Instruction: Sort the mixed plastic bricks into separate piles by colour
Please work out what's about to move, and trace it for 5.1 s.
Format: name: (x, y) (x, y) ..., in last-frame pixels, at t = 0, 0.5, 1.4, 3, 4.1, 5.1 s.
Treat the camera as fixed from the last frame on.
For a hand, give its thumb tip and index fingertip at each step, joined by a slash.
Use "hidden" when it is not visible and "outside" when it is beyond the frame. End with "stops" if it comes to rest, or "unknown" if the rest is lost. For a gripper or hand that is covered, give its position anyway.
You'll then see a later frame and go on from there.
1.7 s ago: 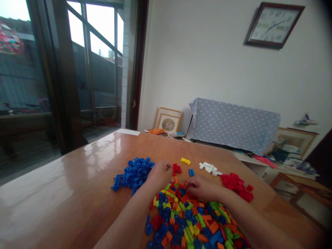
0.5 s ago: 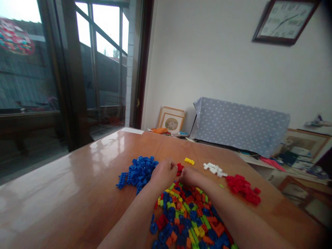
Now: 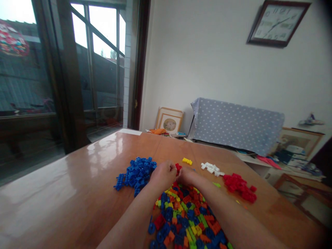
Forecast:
orange brick: hidden hidden hidden (189, 176) (184, 164) (180, 162)
left hand: (173, 170)/(175, 173) (175, 172)/(176, 175) (178, 175)/(179, 178) (193, 181)/(191, 187) (190, 169)/(183, 174) (185, 167)/(179, 172)
right hand: (178, 180)/(180, 180) (191, 179)/(195, 183) unknown

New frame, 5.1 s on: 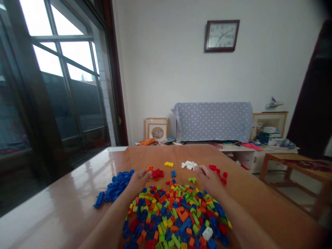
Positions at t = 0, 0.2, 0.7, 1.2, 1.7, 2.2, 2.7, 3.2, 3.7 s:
left hand: (154, 172)/(151, 178) (152, 170)/(149, 176) (149, 166)/(144, 171) (148, 167)/(145, 170) (152, 167)/(149, 168) (152, 169)/(150, 168) (150, 169)/(152, 166) (151, 170)/(151, 167) (156, 165)/(159, 165)
right hand: (196, 170)/(196, 174) (190, 182)/(188, 178) (194, 180)/(192, 180) stops

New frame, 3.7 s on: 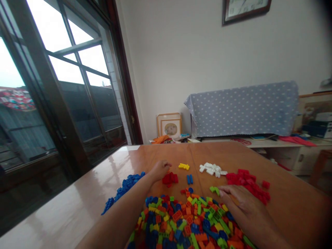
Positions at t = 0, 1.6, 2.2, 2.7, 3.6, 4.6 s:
left hand: (167, 168)/(171, 167) (165, 173)/(167, 176) (165, 188)/(168, 182) (166, 186)/(169, 177) (189, 198)/(194, 195) (185, 198)/(191, 196)
right hand: (222, 194)/(218, 193) (221, 195)/(216, 196) (220, 196)/(217, 197) (220, 196)/(217, 198) (220, 195)/(224, 206) (221, 195)/(223, 205)

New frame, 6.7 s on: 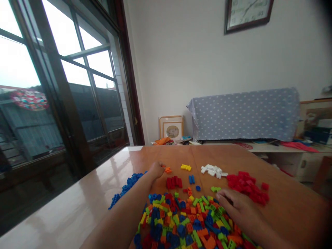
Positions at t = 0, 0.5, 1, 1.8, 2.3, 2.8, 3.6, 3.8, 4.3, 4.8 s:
right hand: (219, 197)/(221, 206) (219, 197)/(220, 206) (218, 197)/(219, 206) (217, 197)/(220, 207) (217, 196)/(220, 206) (217, 196)/(221, 206) (226, 184)/(229, 197) (228, 183)/(230, 196) (227, 186)/(230, 199) (224, 191)/(228, 202)

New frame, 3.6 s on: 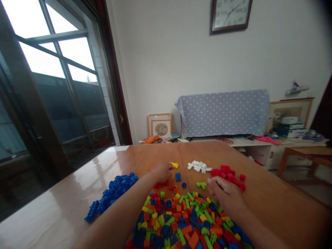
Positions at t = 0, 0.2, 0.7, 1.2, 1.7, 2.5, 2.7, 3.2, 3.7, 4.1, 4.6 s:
left hand: (170, 173)/(174, 171) (181, 181)/(184, 178) (178, 183)/(180, 181) (128, 176)/(129, 174) (122, 179)/(124, 179) outside/(152, 213) outside/(156, 205) (151, 215)/(155, 193) (158, 194)/(159, 182) (151, 190)/(153, 191) (154, 206)/(153, 204)
right hand: (209, 180)/(212, 193) (211, 179)/(213, 191) (210, 182)/(213, 194) (208, 188)/(211, 198) (207, 189)/(210, 197) (204, 189)/(207, 199) (204, 189)/(207, 200) (203, 188)/(207, 199) (203, 190)/(207, 201) (204, 190)/(207, 201) (202, 192)/(207, 204)

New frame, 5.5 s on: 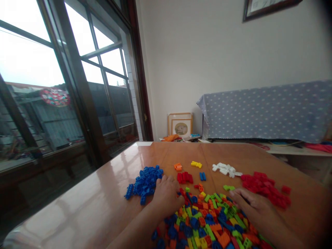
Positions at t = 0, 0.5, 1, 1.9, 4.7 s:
left hand: (180, 197)/(178, 193) (154, 172)/(154, 169) (148, 170)/(149, 167) (168, 193)/(177, 191) (153, 168)/(153, 169)

